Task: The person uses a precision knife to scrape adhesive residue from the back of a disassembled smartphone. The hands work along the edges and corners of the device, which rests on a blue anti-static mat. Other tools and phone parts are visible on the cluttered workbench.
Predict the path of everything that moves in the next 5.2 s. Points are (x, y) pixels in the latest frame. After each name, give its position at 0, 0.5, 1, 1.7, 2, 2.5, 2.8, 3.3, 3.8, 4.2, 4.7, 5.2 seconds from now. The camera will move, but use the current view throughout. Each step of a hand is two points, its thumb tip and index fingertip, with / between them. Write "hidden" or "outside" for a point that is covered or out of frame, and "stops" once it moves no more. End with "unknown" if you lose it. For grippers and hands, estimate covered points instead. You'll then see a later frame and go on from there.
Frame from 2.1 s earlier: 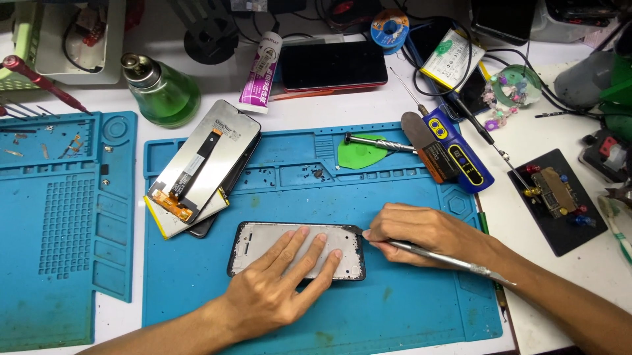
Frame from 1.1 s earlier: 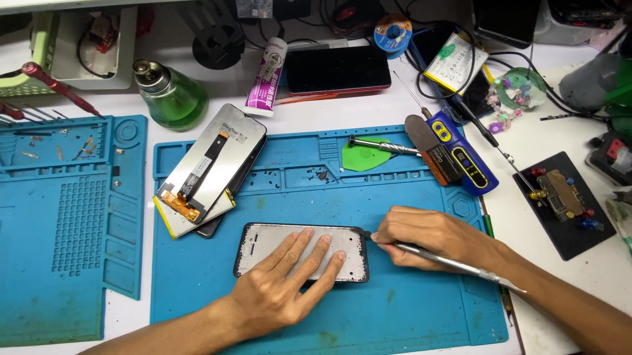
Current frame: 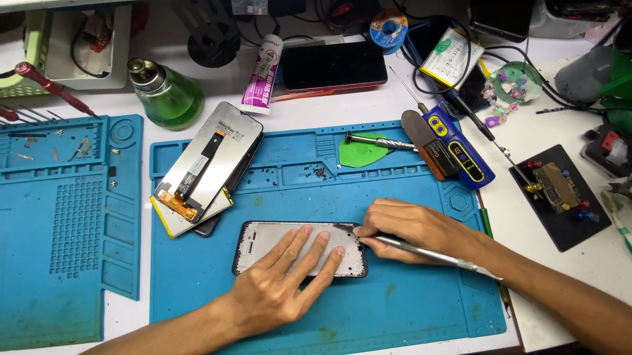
silver precision knife: (420, 251) (435, 254) (422, 256) (428, 259) (418, 258) (446, 259) (447, 255) (448, 257) (449, 255) (436, 247) (426, 250) (435, 253)
left hand: (326, 272)/(342, 254) (322, 271)/(341, 257) (327, 269)/(345, 257) (329, 271)/(345, 259) (332, 272)/(346, 259) (328, 270)/(345, 258) (327, 269)/(343, 256) (325, 268)/(343, 255) (326, 268)/(343, 256) (325, 268)/(342, 256) (328, 267)/(346, 258) (332, 274)/(351, 263)
right hand: (367, 246)/(362, 239) (379, 245)/(376, 240) (369, 248)/(368, 244) (373, 249)/(371, 246) (366, 249)/(366, 245) (388, 251)/(384, 245) (394, 250)/(383, 237) (392, 251)/(387, 240) (393, 250)/(392, 246) (383, 246)/(375, 241) (372, 248)/(368, 242) (377, 248)/(374, 246)

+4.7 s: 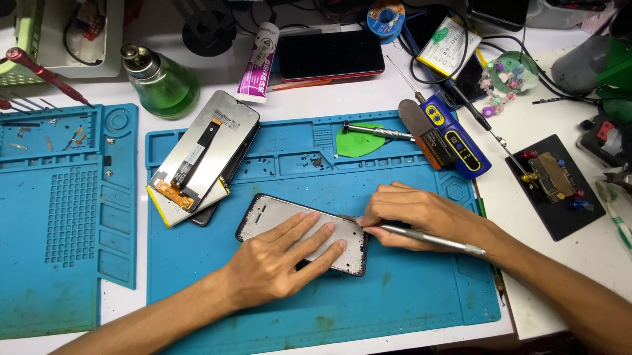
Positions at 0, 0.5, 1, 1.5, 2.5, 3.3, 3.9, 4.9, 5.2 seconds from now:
silver precision knife: (423, 237) (432, 239) (428, 244) (440, 245) (448, 244) (445, 256) (442, 246) (425, 240) (430, 243)
right hand: (369, 235)/(365, 229) (374, 235)/(371, 233) (371, 238)/(369, 237) (382, 250)/(380, 235) (393, 237)/(386, 235) (392, 243)/(385, 237) (389, 238)/(385, 236) (372, 234)/(372, 232) (376, 232)/(372, 234)

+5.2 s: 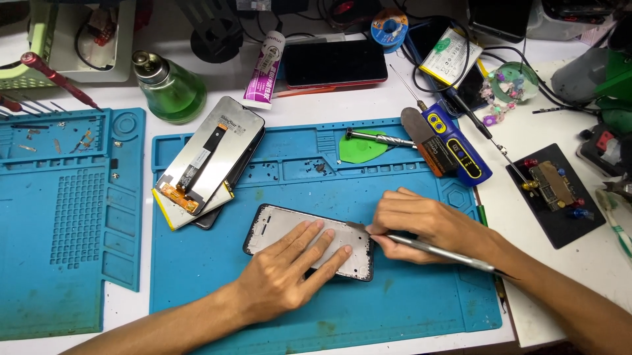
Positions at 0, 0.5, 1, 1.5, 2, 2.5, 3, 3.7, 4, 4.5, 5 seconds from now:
smartphone frame with silver plate and black rim: (309, 243) (305, 239) (304, 239) (304, 239) (304, 240) (301, 235) (302, 234) (303, 234) (302, 231) (316, 243) (316, 245)
silver precision knife: (432, 249) (448, 264) (446, 262) (428, 259) (430, 259) (448, 254) (445, 251) (447, 250) (440, 243) (426, 252) (445, 257)
left hand: (329, 261)/(347, 252) (323, 257)/(344, 243) (323, 256)/(344, 243) (323, 255)/(343, 244) (323, 256)/(343, 246) (320, 252)/(340, 243) (320, 250)/(339, 242) (316, 251)/(335, 239) (314, 243)/(325, 228) (325, 259)/(339, 245) (326, 262)/(339, 246)
right hand: (378, 238)/(374, 239) (392, 241)/(394, 244) (392, 241)/(393, 243) (378, 236)/(382, 239) (379, 233)/(389, 241) (391, 246)/(381, 233) (388, 242)/(387, 233) (388, 242)/(390, 234) (389, 239)/(387, 233) (372, 246)/(374, 242) (385, 248)/(388, 246)

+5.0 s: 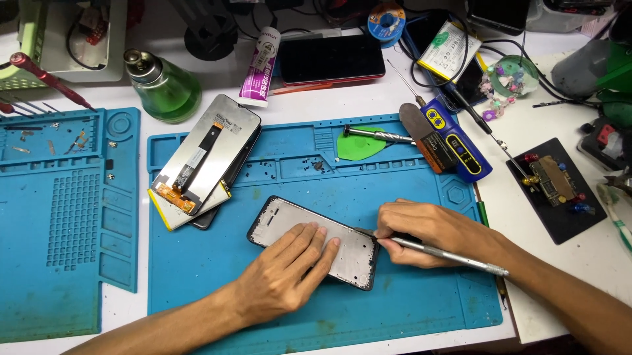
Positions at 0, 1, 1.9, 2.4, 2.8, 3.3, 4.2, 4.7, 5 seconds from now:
smartphone frame with silver plate and black rim: (314, 243) (318, 245) (319, 246) (331, 251) (341, 254) (346, 255) stops
silver precision knife: (444, 254) (439, 255) (436, 256) (416, 255) (415, 251) (442, 254) (421, 249) (428, 252) (416, 250)
right hand: (384, 245)/(387, 244) (378, 244)/(384, 247) (371, 243)/(381, 245) (357, 244)/(358, 239) (361, 243)/(360, 238) (381, 246)/(384, 246) (364, 244)/(365, 240) (366, 244)/(374, 244) (362, 244)/(364, 243)

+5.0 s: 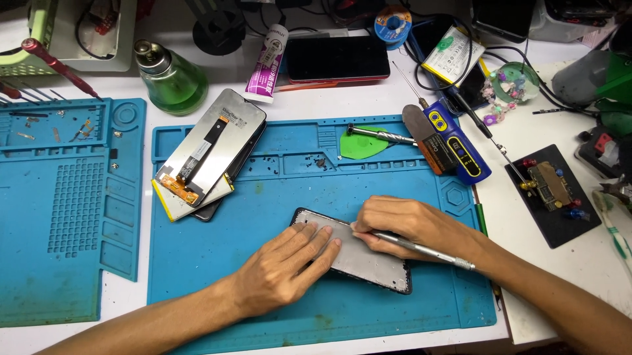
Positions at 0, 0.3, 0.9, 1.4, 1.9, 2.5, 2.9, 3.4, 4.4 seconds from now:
smartphone frame with silver plate and black rim: (348, 250) (347, 251) (346, 251) (346, 252) (346, 252) (348, 252) (350, 250) (352, 251) (364, 260)
silver precision knife: (415, 248) (417, 248) (435, 271) (436, 273) (432, 272) (429, 274) (423, 266) (413, 262) (425, 266)
left hand: (324, 257)/(337, 245) (324, 255)/(335, 245) (323, 260)/(336, 245) (324, 260)/(336, 246) (324, 259)/(337, 245) (325, 258)/(337, 244) (325, 259)/(339, 246) (326, 257)/(341, 246) (333, 271)/(344, 251)
right hand: (362, 241)/(364, 240) (362, 241)/(364, 238) (382, 249)/(383, 250) (384, 248)/(388, 251) (383, 247)/(389, 252) (390, 242)/(390, 254) (372, 247)/(385, 249) (365, 240)/(376, 245) (372, 246)/(383, 252)

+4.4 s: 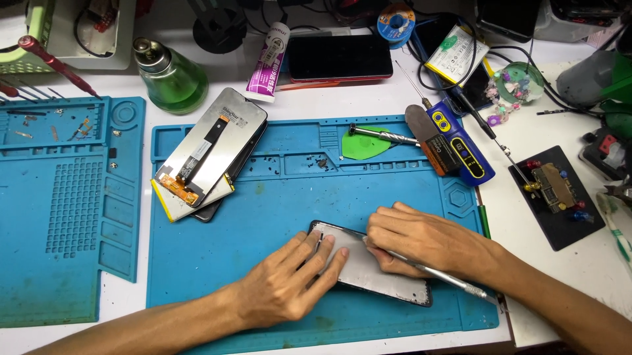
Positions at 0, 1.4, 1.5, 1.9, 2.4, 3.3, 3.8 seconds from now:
silver precision knife: (428, 270) (420, 273) (409, 271) (412, 269) (411, 266) (436, 262) (421, 261)
left hand: (334, 274)/(345, 255) (332, 270)/(347, 256) (332, 270)/(347, 256) (333, 271)/(348, 255) (331, 270)/(347, 255) (328, 263)/(336, 250) (324, 264)/(336, 250)
right hand: (374, 249)/(385, 255) (369, 247)/(380, 255) (359, 254)/(368, 253) (363, 248)/(373, 254) (365, 249)/(371, 252) (382, 254)/(377, 245) (371, 249)/(367, 243)

